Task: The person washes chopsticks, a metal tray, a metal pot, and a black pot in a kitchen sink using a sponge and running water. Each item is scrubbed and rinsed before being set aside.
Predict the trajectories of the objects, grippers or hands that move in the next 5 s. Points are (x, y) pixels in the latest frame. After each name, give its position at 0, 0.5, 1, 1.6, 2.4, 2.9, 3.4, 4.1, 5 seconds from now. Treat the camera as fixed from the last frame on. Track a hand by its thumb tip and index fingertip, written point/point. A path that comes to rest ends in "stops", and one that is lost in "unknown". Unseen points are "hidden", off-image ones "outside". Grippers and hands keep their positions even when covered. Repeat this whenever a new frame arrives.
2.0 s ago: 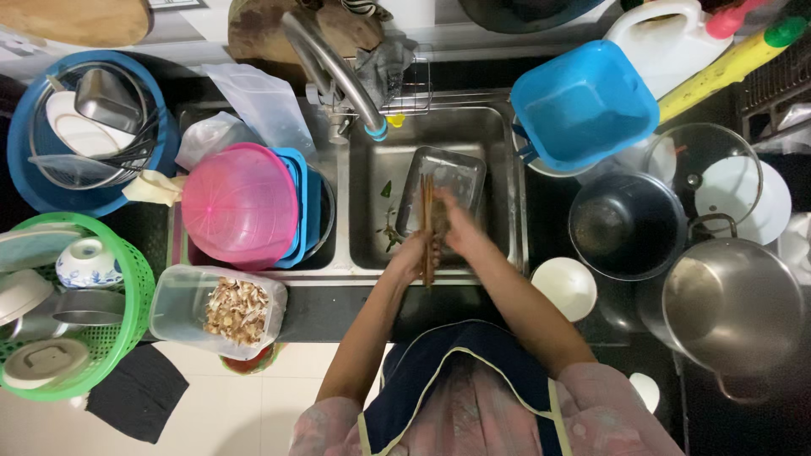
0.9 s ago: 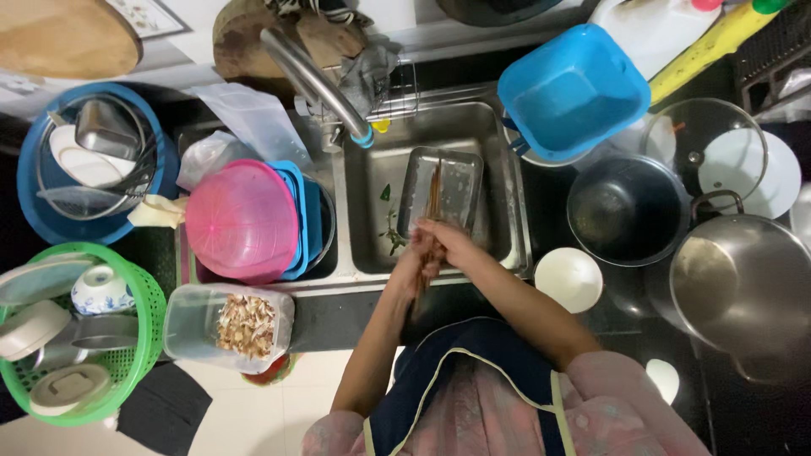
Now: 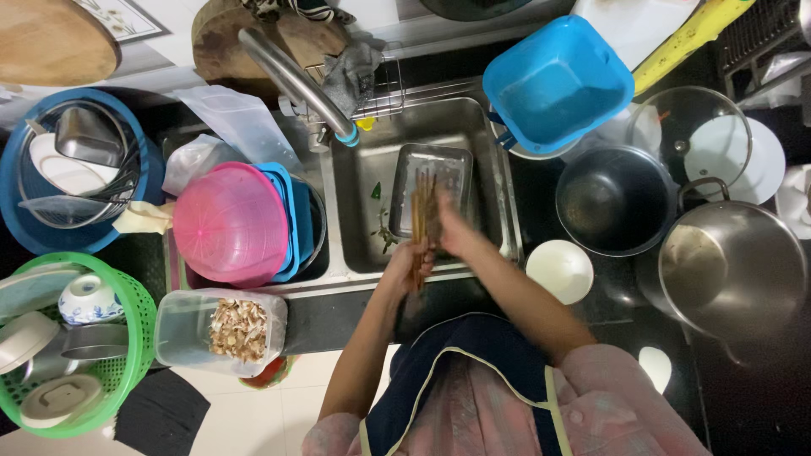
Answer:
bundle of wooden chopsticks: (422, 231) (428, 241) (426, 249) (421, 252) (439, 188) (424, 245) (433, 228) (427, 230) (436, 231)
grey mesh scrubbing sponge: (433, 215) (469, 189) (463, 196) (444, 200) (457, 183) (454, 201) (434, 224) (425, 228) (458, 203)
left hand: (427, 240)/(431, 246) (420, 241)/(438, 260) (435, 243)/(438, 252) (430, 238)/(433, 256) (389, 236)/(416, 237) (419, 236)/(435, 248) (440, 242)/(442, 241) (432, 247)/(437, 246) (437, 247)/(440, 258)
right hand: (445, 196)/(436, 204) (466, 175)/(438, 186) (445, 190)/(439, 194) (431, 198)/(425, 203) (433, 181)/(436, 175) (441, 238)/(427, 228) (435, 206)/(429, 211) (430, 213)/(419, 221) (439, 197)/(439, 199)

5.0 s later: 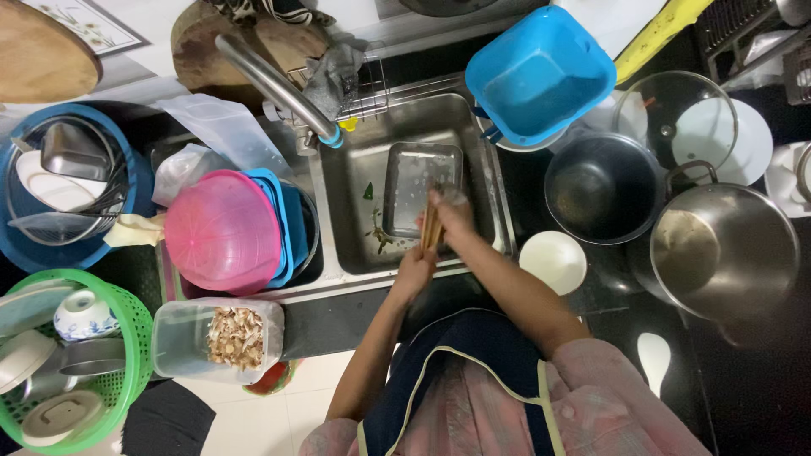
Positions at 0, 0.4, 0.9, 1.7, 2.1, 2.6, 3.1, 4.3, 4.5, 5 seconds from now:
bundle of wooden chopsticks: (428, 233) (413, 225) (436, 208) (369, 167) stops
grey mesh scrubbing sponge: (451, 203) (492, 180) (557, 265) (559, 273) (559, 273) (559, 273) (559, 273) (528, 256) (490, 243) (419, 186)
steel pot with two handles: (718, 253) (718, 253) (718, 253) (718, 253) (718, 253) (722, 250) (733, 241) (406, 220) (403, 217) (399, 218)
left hand: (432, 248)/(435, 260) (410, 246)/(406, 247) (429, 230)/(407, 216) (398, 240)/(403, 242) (402, 243)/(399, 242) (431, 255)/(428, 243) (441, 263)/(441, 241) (376, 274)/(341, 239) (377, 272)/(334, 236) (377, 270)/(334, 230)
right hand: (431, 198)/(432, 201) (469, 175)/(469, 179) (547, 261)/(559, 248) (621, 275)/(621, 269) (713, 301)/(720, 295) (658, 268)/(670, 281) (675, 330)/(664, 320) (517, 270)/(517, 245) (492, 253)/(491, 232) (427, 221)/(417, 185)

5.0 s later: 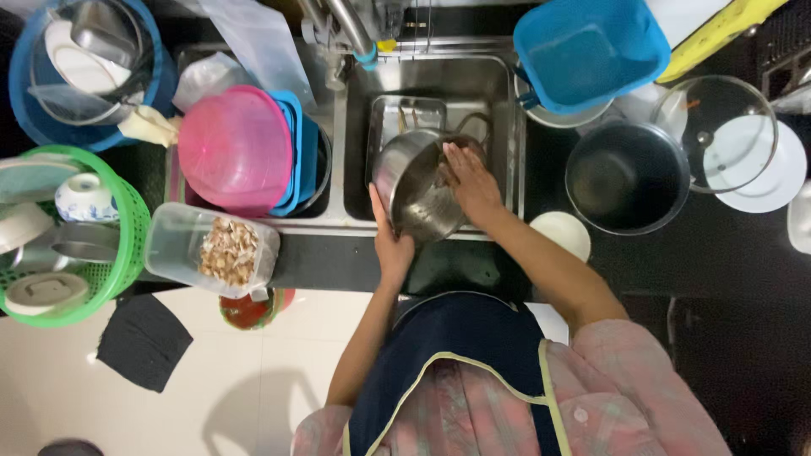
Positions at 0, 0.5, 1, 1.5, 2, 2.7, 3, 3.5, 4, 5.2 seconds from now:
grey mesh scrubbing sponge: (454, 155) (423, 224) (402, 216) (406, 195) (468, 176) (463, 160) (407, 175) (405, 186) (419, 176) (440, 165)
steel pot with two handles: (427, 185) (433, 185) (436, 182) (442, 184) (444, 185) (442, 191) (452, 189) (447, 194) (451, 195) (436, 186)
left hand: (401, 231)/(366, 184) (407, 219)/(371, 184) (418, 230)/(371, 178) (419, 231)/(378, 181) (402, 211)/(377, 166) (400, 223)/(382, 173) (405, 230)/(386, 179) (403, 231)/(385, 179) (409, 237)/(386, 187) (405, 228)/(380, 180)
right hand: (457, 191)/(453, 153) (428, 213)/(427, 197) (395, 221)/(391, 214) (397, 191)/(399, 194) (460, 205)/(449, 188) (457, 194)/(452, 173) (401, 196)/(395, 186) (404, 196)/(400, 185) (422, 197)/(417, 171) (441, 185)/(432, 168)

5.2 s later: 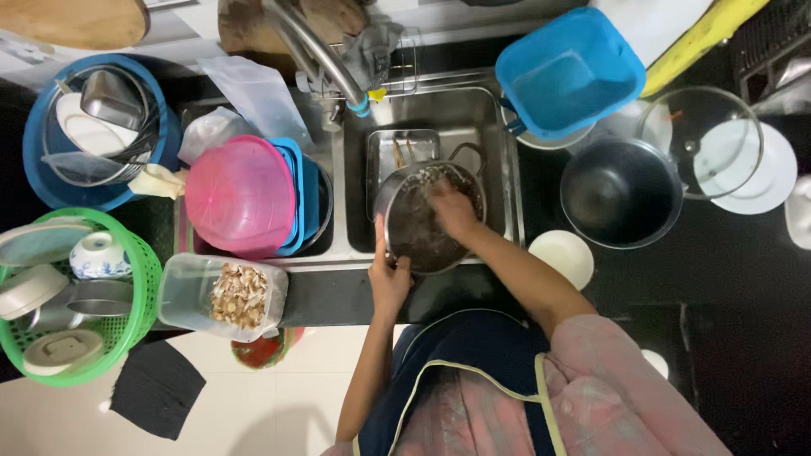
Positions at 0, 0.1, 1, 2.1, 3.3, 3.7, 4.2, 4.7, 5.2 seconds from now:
grey mesh scrubbing sponge: (437, 190) (444, 189) (415, 179) (398, 221) (430, 171) (432, 174) (400, 248) (439, 165) (447, 249)
left hand: (405, 256)/(378, 212) (403, 259)/(374, 214) (409, 259)/(378, 214) (413, 254)/(376, 207) (412, 254)/(398, 213) (417, 254)/(385, 207) (407, 262)/(376, 204) (402, 238)/(387, 195) (402, 246)/(378, 202)
right hand: (439, 210)/(429, 194) (437, 210)/(434, 196) (409, 179)/(408, 167) (393, 224)/(389, 215) (443, 155)/(435, 159) (432, 171)/(426, 172) (409, 259)/(412, 255) (468, 190)/(455, 179) (456, 263)/(455, 258)

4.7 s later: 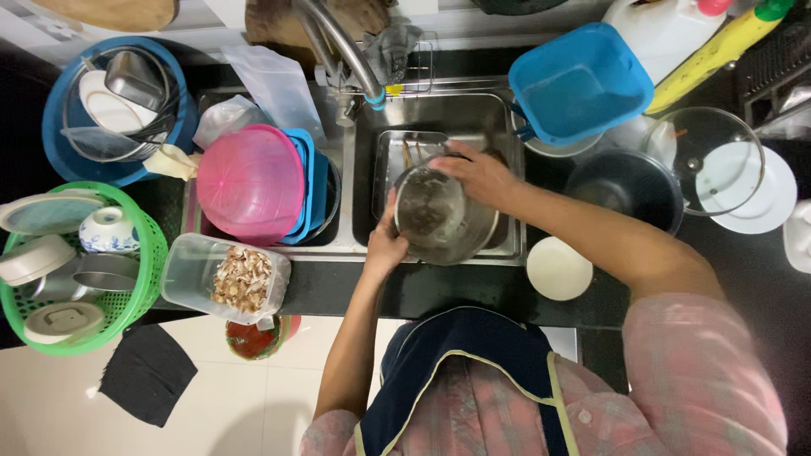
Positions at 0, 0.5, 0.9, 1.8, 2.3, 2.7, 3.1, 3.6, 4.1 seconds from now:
grey mesh scrubbing sponge: (446, 160) (448, 243) (414, 230) (417, 220) (394, 249) (403, 273) (403, 275) (391, 272) (380, 253)
steel pot with two handles: (445, 209) (444, 210) (444, 208) (403, 228) (425, 247) (419, 244) stops
left hand: (405, 229)/(394, 183) (405, 235)/(384, 191) (407, 243)/(384, 196) (370, 270)/(353, 239) (374, 269)/(365, 246) (372, 269)/(351, 233) (372, 270)/(353, 235) (373, 267)/(351, 240) (368, 255)/(352, 241)
right hand: (472, 186)/(461, 174) (457, 257)/(456, 253) (426, 241)/(420, 234) (428, 235)/(423, 233) (402, 255)/(395, 253) (413, 276)/(411, 273) (414, 282)/(413, 281) (408, 283)/(404, 277) (378, 261)/(373, 255)

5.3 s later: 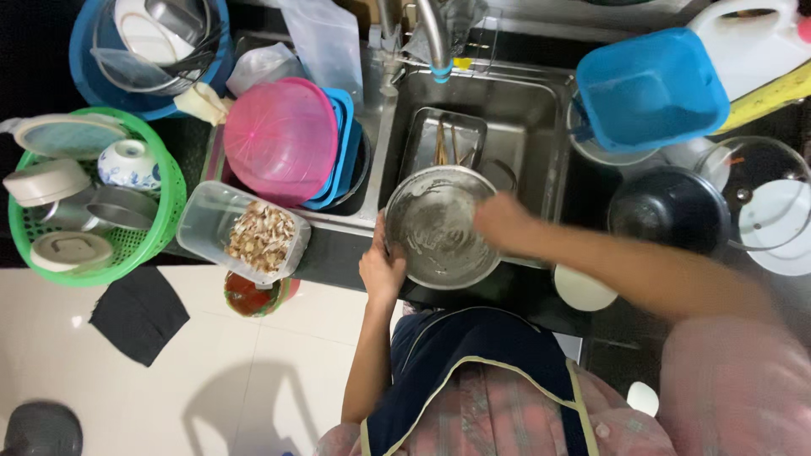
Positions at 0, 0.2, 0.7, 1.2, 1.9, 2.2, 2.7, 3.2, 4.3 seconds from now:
grey mesh scrubbing sponge: (427, 259) (431, 263) (431, 262) (406, 250) (404, 198) (471, 196) (426, 188) (599, 201) (622, 278)
steel pot with two handles: (445, 227) (449, 231) (448, 225) (450, 227) (452, 228) (452, 225) (455, 223) (434, 152) (461, 170)
left hand: (395, 248)/(379, 211) (397, 248)/(383, 212) (399, 244)/(382, 212) (394, 228)/(385, 213) (397, 240)/(386, 208) (400, 241)/(388, 208) (406, 244)/(401, 212) (407, 188)/(399, 169) (439, 193)/(410, 180)
right hand: (492, 227)/(487, 217) (449, 277)/(440, 270) (435, 268)/(439, 265) (400, 256)/(409, 264) (444, 208)/(443, 206) (482, 226)/(479, 221) (428, 184)/(422, 183) (627, 196)/(610, 185) (652, 271)/(652, 269)

